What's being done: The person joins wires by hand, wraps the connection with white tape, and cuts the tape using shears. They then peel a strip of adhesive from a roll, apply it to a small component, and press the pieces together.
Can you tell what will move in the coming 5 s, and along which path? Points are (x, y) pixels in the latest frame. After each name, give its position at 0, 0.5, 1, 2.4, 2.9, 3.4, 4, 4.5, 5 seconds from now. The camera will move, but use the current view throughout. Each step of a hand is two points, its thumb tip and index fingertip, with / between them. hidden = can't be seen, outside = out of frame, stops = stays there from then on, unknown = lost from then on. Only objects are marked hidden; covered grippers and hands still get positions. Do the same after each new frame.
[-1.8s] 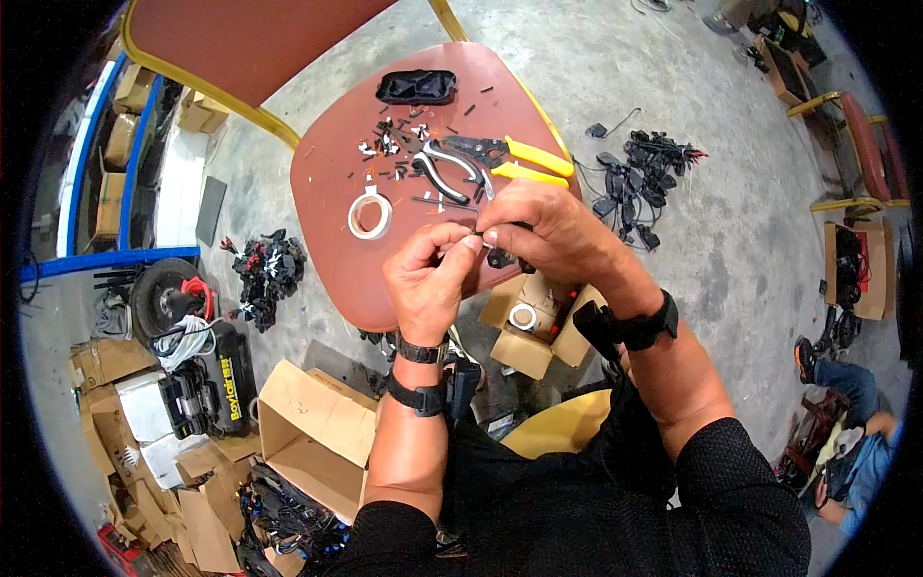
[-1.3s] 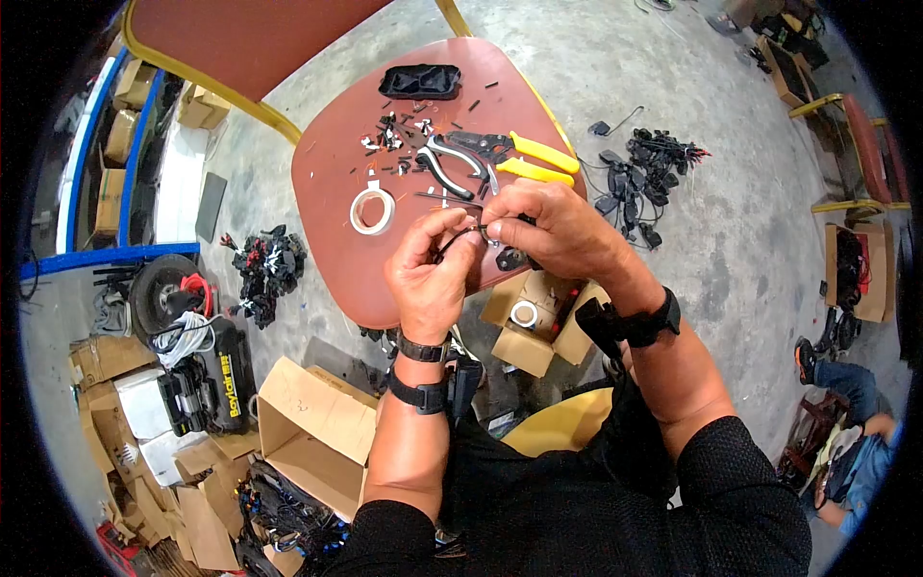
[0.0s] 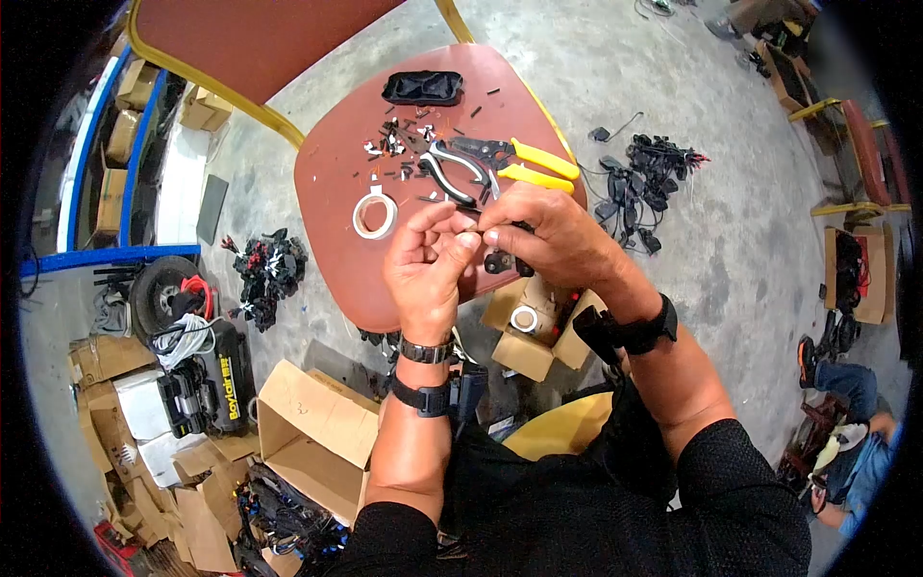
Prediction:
black connector with cable: (503, 257) (500, 242) (498, 227) (498, 241) (500, 240) (501, 240) (496, 238) (497, 242) (487, 240)
left hand: (473, 237)/(457, 213) (475, 237)/(468, 222) (475, 236)/(467, 218) (480, 240)/(474, 228) (475, 238)/(467, 227) (463, 237)/(458, 217) (446, 234)/(443, 226) (458, 234)/(453, 222) (426, 230)/(421, 222)

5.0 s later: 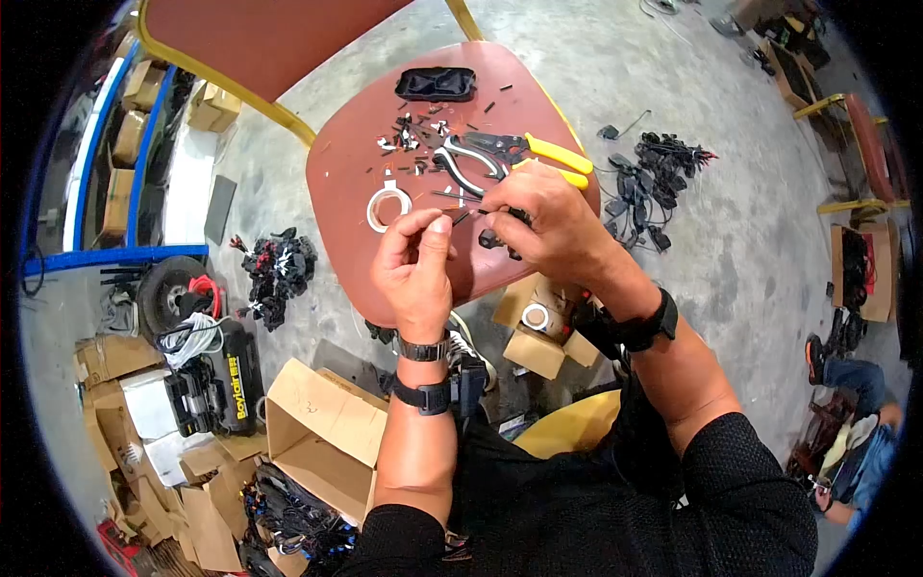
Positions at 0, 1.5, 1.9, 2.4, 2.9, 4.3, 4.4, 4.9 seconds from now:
white tape roll: (388, 209) (386, 211) (333, 251) (587, 317) (555, 297) (555, 301) (550, 301) (546, 315)
left hand: (443, 222)/(438, 214) (388, 237)/(380, 218) (353, 266)/(340, 258) (583, 345)/(582, 322) (567, 324)/(545, 279) (571, 321)/(540, 263) (559, 320)/(536, 264) (507, 309)/(547, 276)
right hand: (494, 220)/(497, 212) (616, 180)/(609, 166) (640, 213)/(629, 202) (598, 277)/(581, 254) (582, 268)/(567, 265) (580, 291)/(566, 276) (580, 292)/(565, 275) (573, 313)/(555, 282)

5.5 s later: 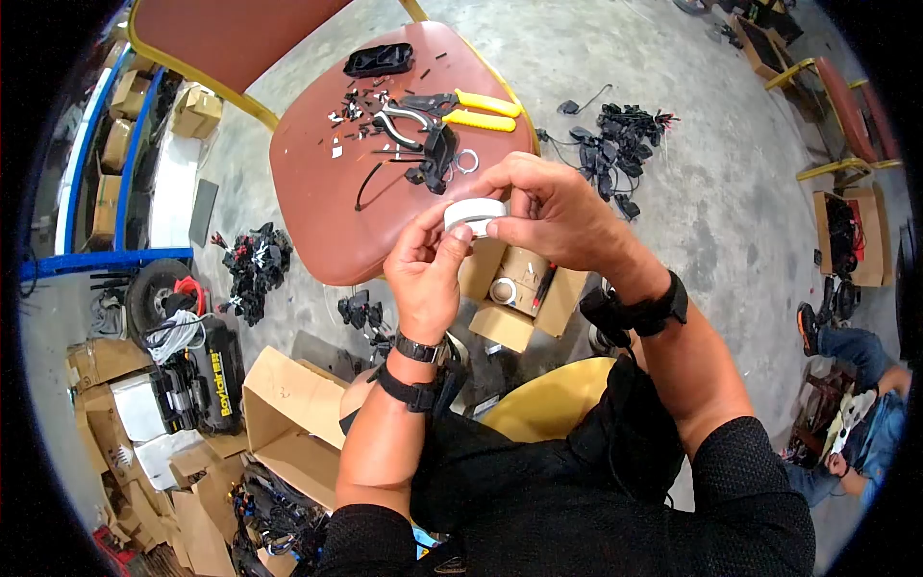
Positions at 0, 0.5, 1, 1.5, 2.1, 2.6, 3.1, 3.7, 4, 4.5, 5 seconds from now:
white tape roll: (475, 218) (453, 216) (467, 225) (466, 225) (469, 227) (482, 244) (480, 247) (467, 241) (477, 246) (468, 252) (468, 258)
left hand: (463, 228)/(454, 202) (441, 219)/(443, 198) (459, 229)/(450, 194) (459, 233)/(452, 198) (454, 226)/(457, 200) (496, 266)/(480, 211) (491, 271)/(473, 227) (472, 255)/(463, 212) (483, 261)/(473, 212) (477, 269)/(470, 213) (477, 277)/(469, 216)
right hand: (494, 227)/(475, 197) (496, 235)/(470, 202) (487, 235)/(468, 213) (492, 236)/(477, 219) (493, 244)/(472, 213) (509, 238)/(486, 211) (510, 233)/(495, 213) (493, 242)/(484, 228) (511, 239)/(502, 227) (507, 257)/(485, 242) (509, 257)/(496, 245)

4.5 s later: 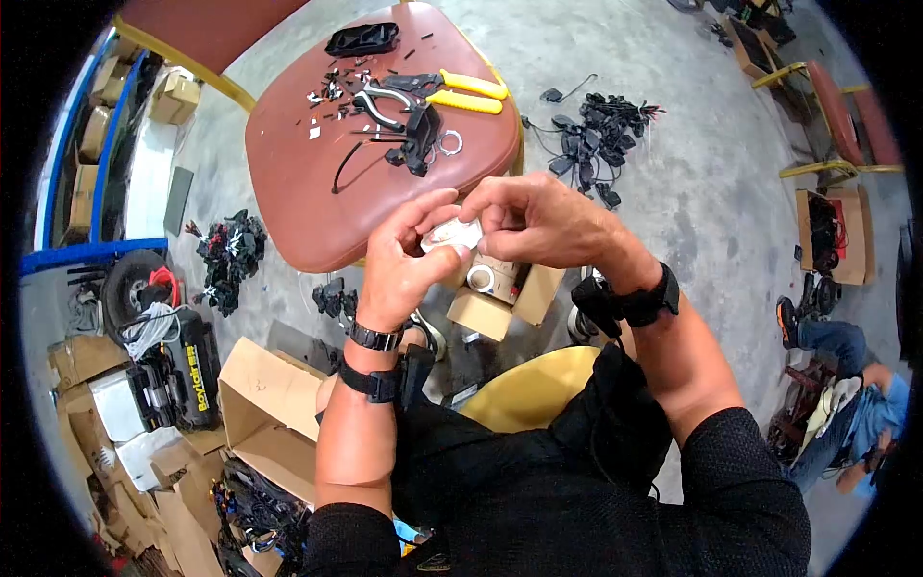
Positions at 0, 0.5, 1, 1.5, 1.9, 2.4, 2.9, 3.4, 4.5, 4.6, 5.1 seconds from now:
left hand: (461, 254)/(453, 195) (461, 263)/(453, 199) (462, 260)/(456, 198) (461, 263)/(456, 200) (458, 251)/(451, 196) (466, 248)/(450, 197) (480, 253)/(446, 185) (473, 253)/(440, 182) (479, 257)/(438, 181) (480, 261)/(442, 185) (489, 261)/(466, 198)
right hand: (492, 242)/(469, 225) (495, 242)/(481, 229) (500, 241)/(485, 228) (497, 249)/(484, 238) (496, 230)/(481, 218) (491, 226)/(474, 206) (492, 231)/(455, 199) (487, 231)/(445, 194) (499, 224)/(471, 191) (495, 223)/(470, 194) (494, 218)/(464, 191)

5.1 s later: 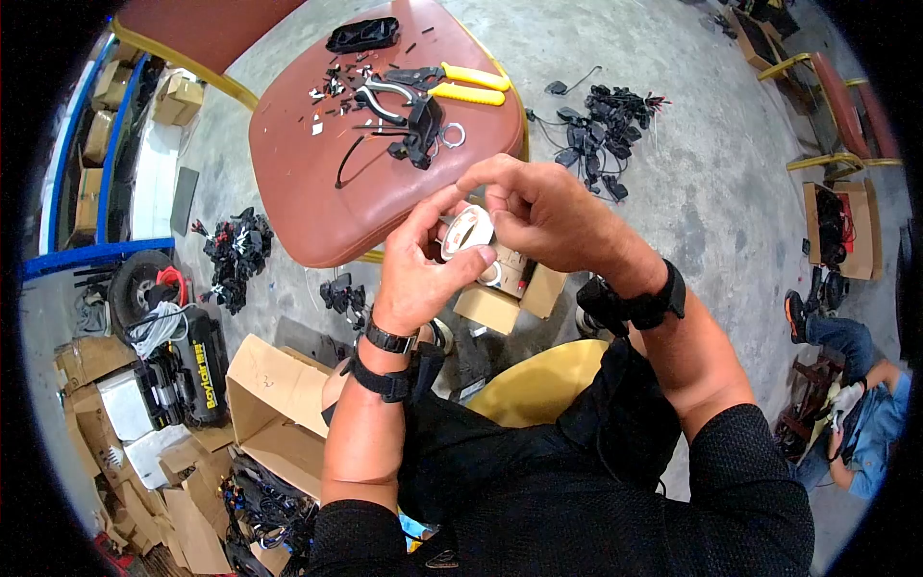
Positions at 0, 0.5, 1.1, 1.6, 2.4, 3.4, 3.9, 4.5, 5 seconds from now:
white tape roll: (467, 232) (472, 240) (460, 234) (468, 239) (475, 245) (460, 228) (438, 187) (440, 180) (421, 174)
small silver scissors: (448, 131) (448, 131) (448, 131) (448, 131) (448, 131) (448, 131) (445, 117) (469, 109) (472, 144)
left hand: (492, 253)/(469, 190) (498, 262)/(481, 216) (485, 255)/(465, 208) (497, 259)/(479, 212) (494, 274)/(472, 189) (473, 265)/(470, 197) (456, 214)/(441, 151) (457, 208)/(443, 148) (444, 208)/(422, 130)
right hand: (497, 210)/(467, 182) (495, 209)/(466, 168) (499, 225)/(476, 195) (494, 209)/(475, 203) (501, 177)/(485, 159) (475, 128)/(464, 117) (455, 124)/(445, 105) (502, 105)/(496, 95) (498, 142)/(490, 135)

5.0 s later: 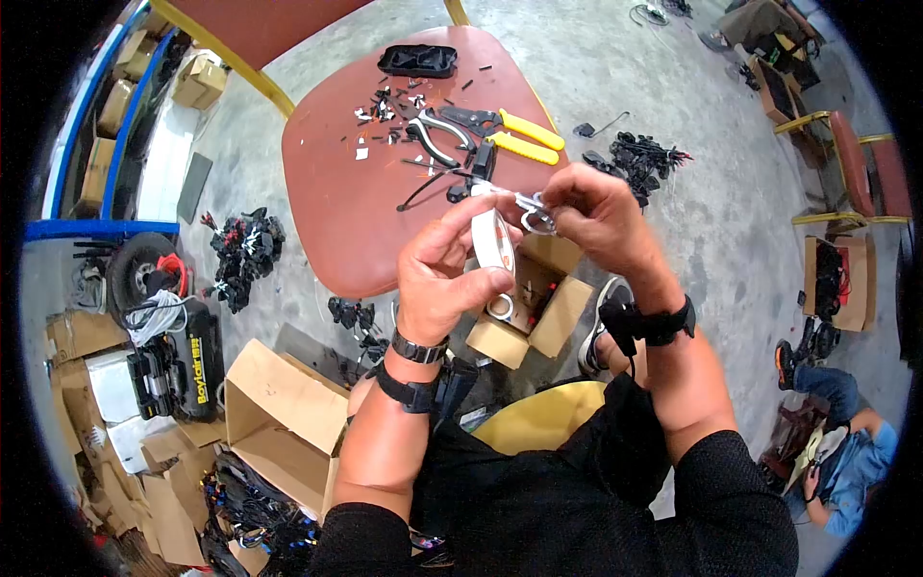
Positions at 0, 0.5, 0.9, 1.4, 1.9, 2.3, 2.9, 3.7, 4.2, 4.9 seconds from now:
white tape roll: (493, 242) (489, 284) (518, 298) (526, 293) (529, 313) (535, 326) (536, 334) (537, 335) (479, 316) (366, 205)
small silver scissors: (529, 206) (529, 276) (538, 276) (574, 242) (573, 277) (567, 293) (560, 298) (565, 296) (556, 282) (483, 266)
short strip of white tape: hidden hidden hidden hidden hidden hidden (539, 270) (542, 271) (460, 241) (326, 161)
left hand: (512, 280)/(497, 197) (493, 311)/(488, 226) (532, 330)/(518, 250) (533, 323)/(543, 260) (534, 353)/(539, 266) (540, 367)/(544, 272) (540, 377)/(544, 282) (541, 378)/(546, 284) (502, 361)/(473, 249) (378, 198)/(338, 161)
right hand: (555, 209)/(549, 202) (549, 276)/(540, 267) (541, 297)/(527, 267) (589, 272)/(578, 239) (608, 308)/(593, 278) (599, 321)/(582, 296) (593, 328)/(574, 297) (591, 321)/(573, 299) (587, 303)/(572, 283) (517, 290)/(496, 270)

